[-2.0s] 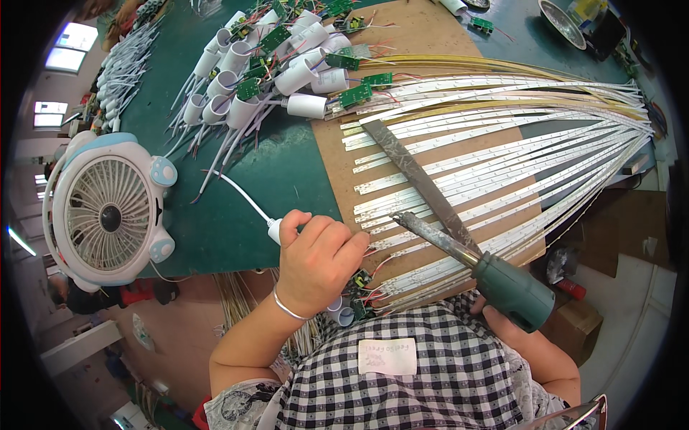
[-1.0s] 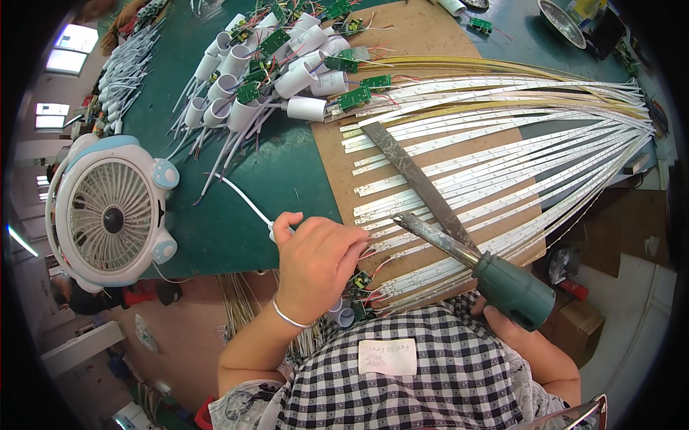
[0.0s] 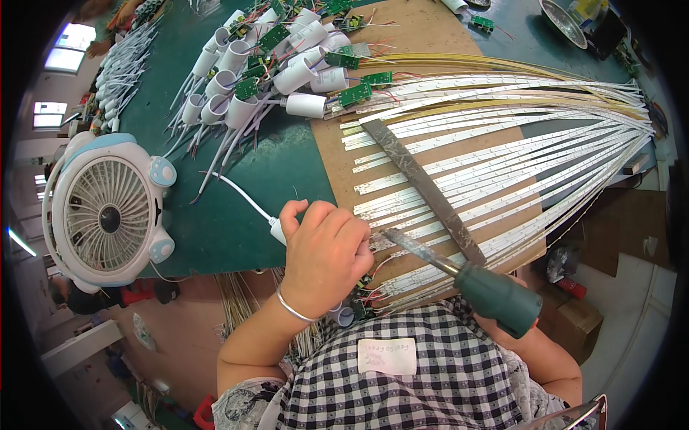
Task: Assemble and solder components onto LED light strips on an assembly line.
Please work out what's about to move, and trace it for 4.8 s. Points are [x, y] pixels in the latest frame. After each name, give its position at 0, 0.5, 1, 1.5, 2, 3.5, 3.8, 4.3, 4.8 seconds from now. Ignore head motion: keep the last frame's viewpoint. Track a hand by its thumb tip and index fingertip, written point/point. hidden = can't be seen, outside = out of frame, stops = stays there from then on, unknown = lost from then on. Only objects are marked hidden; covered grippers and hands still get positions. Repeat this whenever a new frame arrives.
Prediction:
green soldering gun: [482, 288] [495, 285] [508, 275] [520, 253] [544, 245] [508, 257] [502, 259] [480, 274] [471, 273]
white end cap with cable and circuit board: [281, 229] [279, 228] [280, 229] [295, 283] [297, 278] hidden hidden hidden hidden
white end cap with cable and circuit board: [306, 104] [306, 104] [306, 104] [306, 104] [293, 107] [272, 197] stops
left hand: [357, 242]/[360, 241] [356, 240]/[358, 241] [339, 242]/[340, 227] [348, 305]/[344, 279] [305, 129]/[320, 104] [343, 229]/[341, 227] stops
right hand: [474, 312]/[466, 289] [478, 309]/[472, 290] [490, 307]/[489, 275] [504, 292]/[502, 254] [525, 284]/[524, 248] [494, 297]/[494, 254] [487, 302]/[483, 259] [470, 304]/[459, 285] [466, 302]/[454, 286]

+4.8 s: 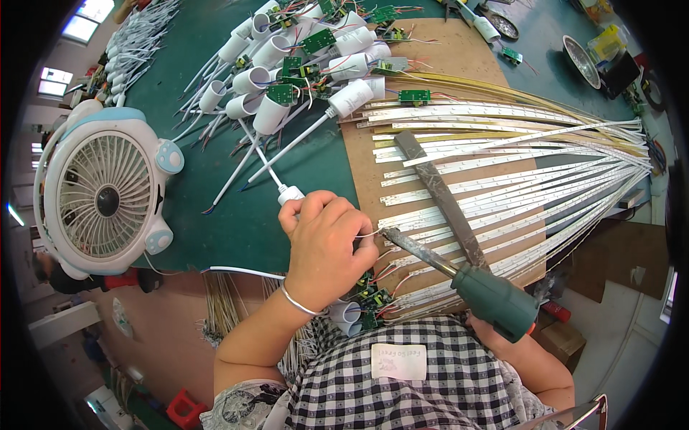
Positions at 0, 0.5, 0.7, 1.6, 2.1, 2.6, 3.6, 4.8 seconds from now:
green soldering gun: [478, 289] [481, 291] [477, 291] [475, 289] [493, 285] [491, 287] [486, 291] [484, 289]
right hand: [471, 316]/[463, 300] [470, 319]/[462, 301] [469, 318]/[461, 301] [466, 316]/[460, 296] [483, 315]/[478, 285] [482, 316]/[476, 288] [477, 318]/[471, 298] [475, 318]/[471, 292]

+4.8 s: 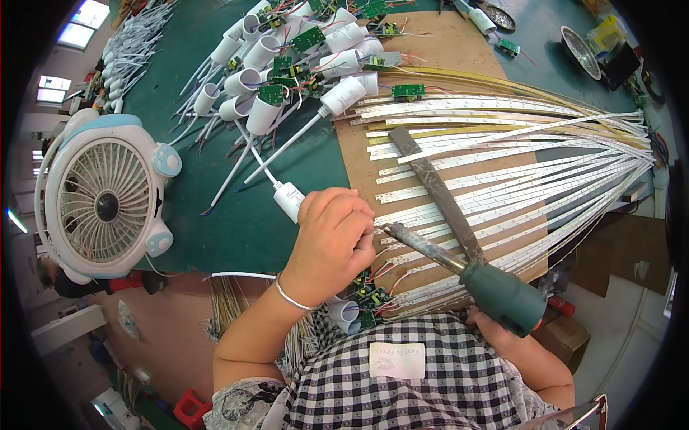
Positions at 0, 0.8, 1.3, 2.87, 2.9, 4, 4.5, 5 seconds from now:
green soldering gun: [486, 286] [400, 202] [544, 230] [506, 279] [507, 279] [522, 267] [528, 263] [535, 255]
white end cap with cable and circuit board: [291, 200] [295, 199] [289, 195] [288, 192] [287, 191] [299, 272] stops
left hand: [361, 236]/[366, 232] [367, 249]/[364, 246] [361, 236]/[364, 231] [357, 232]/[362, 232] [357, 232]/[362, 232] [295, 182]/[287, 176] [278, 74]/[271, 66] [229, 79]/[233, 66]
right hand: [477, 316]/[472, 290] [378, 263]/[379, 229] [487, 261]/[483, 250] [486, 317]/[482, 278] [487, 317]/[482, 277] [500, 308]/[503, 269] [506, 302]/[512, 266] [509, 297]/[516, 259]

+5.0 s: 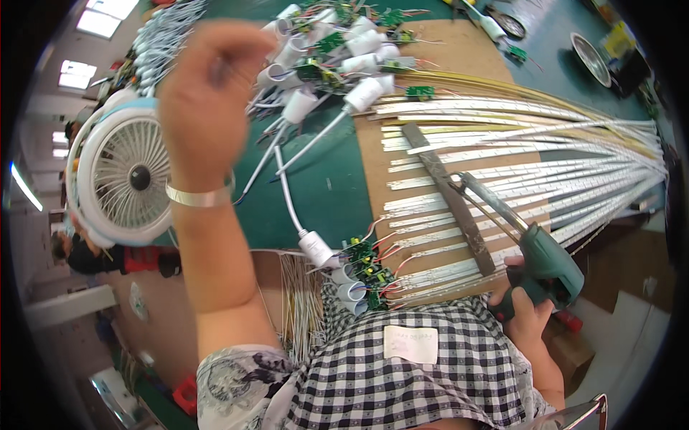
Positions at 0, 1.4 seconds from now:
green soldering gun: [540, 253] [510, 267]
white end cap with cable and circuit board: [223, 73] [298, 193]
left hand: [266, 72]/[270, 61] [374, 208]/[371, 208]
right hand: [513, 292]/[522, 256] [488, 309]/[490, 267]

